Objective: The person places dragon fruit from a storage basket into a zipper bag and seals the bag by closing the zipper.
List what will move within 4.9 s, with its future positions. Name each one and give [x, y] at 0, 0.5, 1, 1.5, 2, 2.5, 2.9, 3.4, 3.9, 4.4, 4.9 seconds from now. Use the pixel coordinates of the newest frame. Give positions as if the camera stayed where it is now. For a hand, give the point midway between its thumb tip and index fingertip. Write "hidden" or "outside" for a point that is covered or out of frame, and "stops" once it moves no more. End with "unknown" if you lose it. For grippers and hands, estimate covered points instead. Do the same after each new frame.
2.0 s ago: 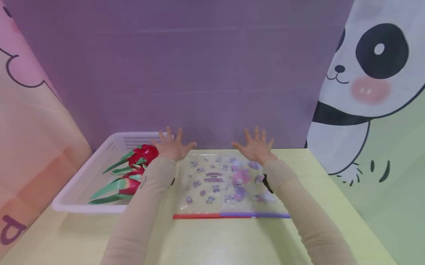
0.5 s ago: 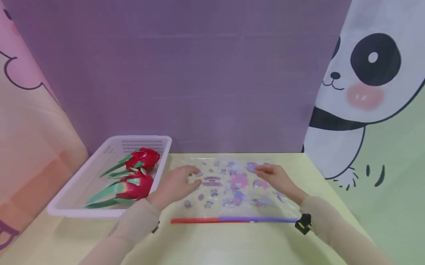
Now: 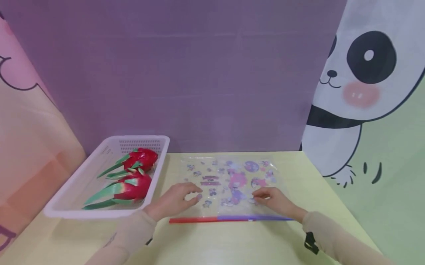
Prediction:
clear printed bag with purple zipper: [247, 188] [247, 188] [249, 187] [248, 187] [249, 186] [244, 183] [238, 181] [232, 179] [222, 166] stops
left hand: [202, 196] [200, 201] [203, 206] [204, 212] [207, 210] [215, 196] [222, 183] [219, 176] [196, 164] [190, 168] [196, 172]
right hand: [255, 197] [256, 209] [257, 214] [259, 215] [258, 204] [244, 192] [228, 184] [220, 179] [245, 156] [251, 155] [246, 155]

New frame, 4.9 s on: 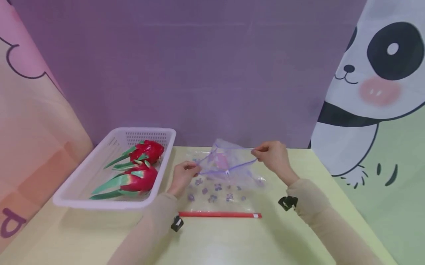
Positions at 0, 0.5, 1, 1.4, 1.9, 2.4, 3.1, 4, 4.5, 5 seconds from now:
clear printed bag with purple zipper: [229, 164] [232, 170] [234, 172] stops
left hand: [202, 167] [213, 175] [217, 179] [212, 188] [177, 186] [135, 181] [135, 180] stops
right hand: [254, 152] [244, 152] [242, 156] stops

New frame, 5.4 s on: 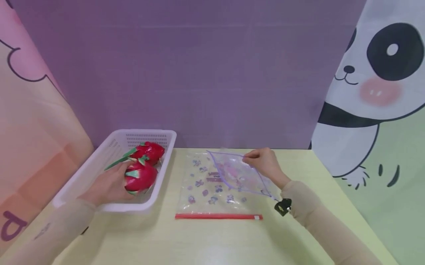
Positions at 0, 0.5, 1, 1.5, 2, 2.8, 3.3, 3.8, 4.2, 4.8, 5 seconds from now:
clear printed bag with purple zipper: [238, 174] [237, 173] [237, 174] [237, 173] [237, 174] [244, 177] [247, 178] [244, 174] [244, 173] [243, 170] [243, 170]
red dragon fruit with green leaves: [139, 177] [138, 167] [144, 161] [158, 160] [181, 163] [221, 169] [227, 175] [231, 184] [229, 174] stops
left hand: [136, 179] [135, 169] [142, 163] [154, 163] [176, 168] [217, 172] [224, 178] [229, 185] [226, 175] [228, 173] [226, 171]
right hand: [244, 159] [243, 160] [243, 159] [243, 160] [243, 160] [239, 158] [236, 156] [233, 154] stops

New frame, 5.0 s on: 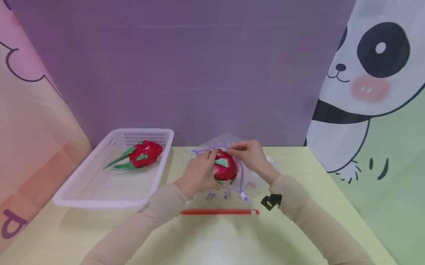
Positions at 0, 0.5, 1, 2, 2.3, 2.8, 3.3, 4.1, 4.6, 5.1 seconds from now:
clear printed bag with purple zipper: [238, 166] [234, 164] [233, 167] [225, 171] [225, 171] [224, 170] [225, 167] [225, 164] [225, 164] [231, 149]
red dragon fruit with green leaves: [224, 167] [228, 177] [232, 176] [228, 177] [228, 177] [228, 177] [228, 177] [228, 177] [228, 177] [239, 161]
left hand: [222, 168] [227, 176] [231, 173] [217, 168] [207, 161] [211, 161] [208, 151] [206, 144] [206, 144] [205, 127]
right hand: [229, 150] [223, 145] [227, 145] [231, 135] [231, 136] [231, 135] [232, 132] [240, 154] [234, 182] [253, 147]

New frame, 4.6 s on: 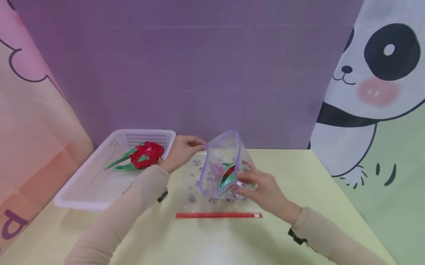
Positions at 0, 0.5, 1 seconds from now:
clear printed bag with purple zipper: [227, 167] [234, 151] [241, 144]
red dragon fruit with green leaves: [234, 177] [242, 165] [238, 160]
left hand: [208, 146] [207, 129] [211, 115]
right hand: [236, 185] [257, 150] [272, 119]

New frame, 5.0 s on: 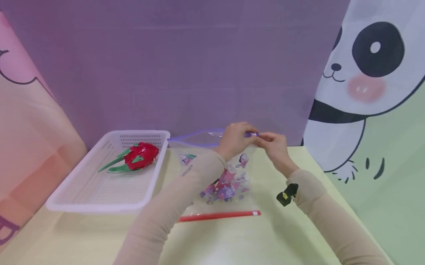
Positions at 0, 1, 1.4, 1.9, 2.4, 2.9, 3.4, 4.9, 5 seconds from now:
left hand: [261, 135] [254, 141] [250, 142] [247, 141] [244, 142] [242, 142] [238, 144] [229, 143] [228, 143]

